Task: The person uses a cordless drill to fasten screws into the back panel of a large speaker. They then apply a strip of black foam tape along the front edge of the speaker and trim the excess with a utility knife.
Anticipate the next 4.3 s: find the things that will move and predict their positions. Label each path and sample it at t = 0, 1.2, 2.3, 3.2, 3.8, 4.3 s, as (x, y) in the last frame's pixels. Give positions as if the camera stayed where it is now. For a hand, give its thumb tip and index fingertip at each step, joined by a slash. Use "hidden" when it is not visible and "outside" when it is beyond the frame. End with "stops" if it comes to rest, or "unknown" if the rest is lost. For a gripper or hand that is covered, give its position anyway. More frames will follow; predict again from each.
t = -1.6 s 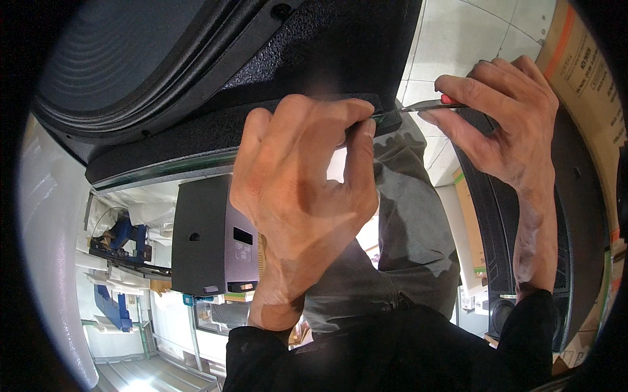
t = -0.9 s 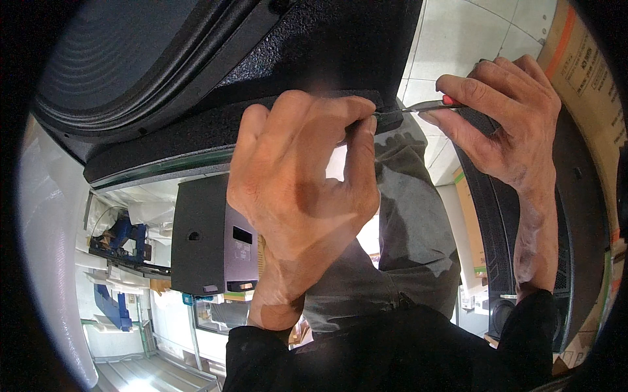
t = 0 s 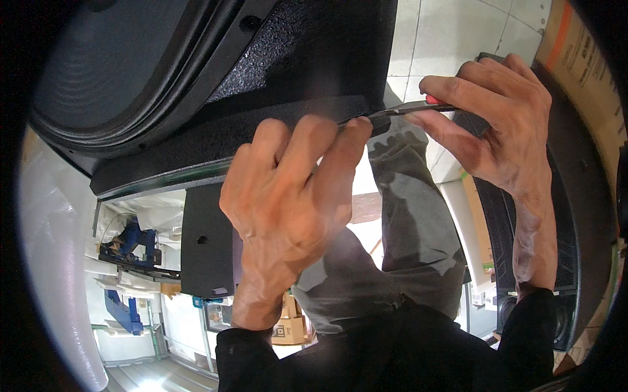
red utility knife: (424, 107) (421, 107) (421, 108) (412, 85) (421, 82) (423, 90)
left hand: (338, 149)/(356, 128) (340, 163)/(357, 141) (346, 156)/(362, 128) (349, 147)/(330, 114) (364, 149)/(363, 122) (368, 153)/(364, 130)
right hand: (416, 131)/(431, 92) (413, 137)/(431, 95) (415, 132)/(429, 95) (390, 108)/(434, 80) (398, 113)/(442, 85) (396, 124)/(438, 91)

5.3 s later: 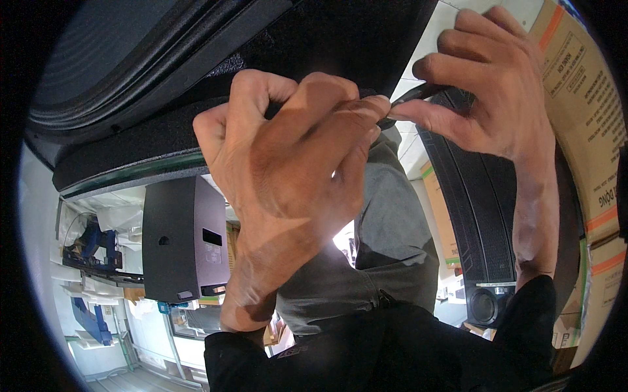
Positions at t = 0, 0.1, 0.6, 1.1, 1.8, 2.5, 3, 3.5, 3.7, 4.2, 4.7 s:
red utility knife: (424, 92) (424, 95) (420, 114) (416, 110) (412, 113) (396, 111) (387, 112) stops
thin dark strip of tape: (175, 161) (175, 161) (175, 161) (175, 161) (175, 161) (175, 161) (175, 161) (175, 161) (175, 161) (104, 173) (106, 168)
left hand: (373, 131)/(372, 108) (368, 130)/(367, 109) (348, 141)/(366, 124) (346, 132)/(365, 116) (339, 126)/(375, 106) (321, 127)/(351, 104) (301, 140)/(334, 123) (312, 132)/(337, 111) (313, 134)/(345, 116) (290, 138)/(321, 123) (291, 132)/(324, 119)
right hand: (404, 120)/(435, 80) (399, 123)/(434, 82) (393, 133)/(429, 103) (392, 128)/(428, 102) (386, 122)/(417, 105) (367, 122)/(403, 108) (357, 126)/(393, 108) (361, 125)/(396, 106) (364, 123)/(396, 108) (357, 124)/(390, 104) (359, 122)/(391, 105)

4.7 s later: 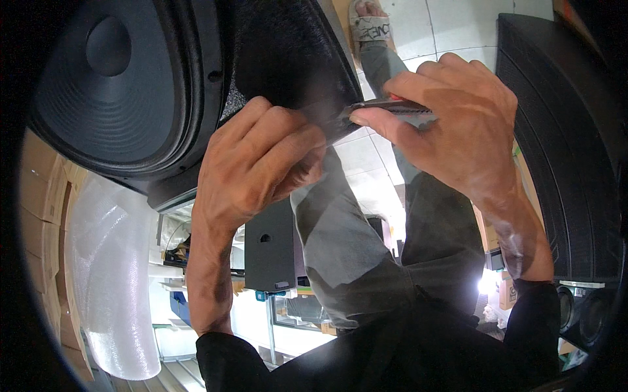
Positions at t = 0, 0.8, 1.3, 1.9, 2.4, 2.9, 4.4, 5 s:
red utility knife: (394, 107) (413, 83) (412, 71) (430, 109) (408, 117) (395, 141) (305, 188) (282, 184)
thin dark strip of tape: (179, 199) (186, 200) (178, 203) (260, 160) (236, 163) (216, 168) (181, 170) (188, 168)
left hand: (310, 149)/(321, 136) (303, 149)/(328, 138) (280, 152)/(307, 148) (240, 166)/(251, 167) (215, 174)/(219, 169) (190, 187)/(191, 183) (147, 201)/(145, 198) (148, 203)/(147, 200)
right hand: (366, 126)/(396, 99) (380, 111)/(405, 78) (373, 100)/(401, 70) (404, 117)/(423, 113) (391, 129)/(405, 125) (379, 150)/(392, 148) (291, 194)/(310, 191) (271, 191)/(292, 190)

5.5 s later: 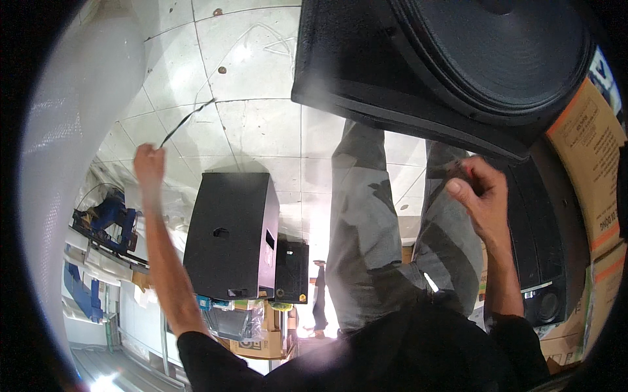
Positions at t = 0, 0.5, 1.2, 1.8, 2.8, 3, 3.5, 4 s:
red utility knife: (461, 171) (394, 66) (368, 59) (393, 49) (554, 215) (566, 213) hidden hidden
thin dark strip of tape: (185, 120) hidden hidden hidden (541, 212) (557, 207) (603, 131) hidden
left hand: (158, 149)/(153, 149) (320, 87)/(307, 75) (310, 89)/(304, 78) (300, 86)/(291, 86) (551, 218)/(543, 200) (564, 204)/(557, 193) (606, 102)/(605, 118) unknown
right hand: (442, 180)/(448, 176) (374, 106)/(397, 83) (346, 101)/(369, 62) (361, 100)/(397, 57) (548, 215)/(545, 206) (559, 212)/(558, 202) unknown

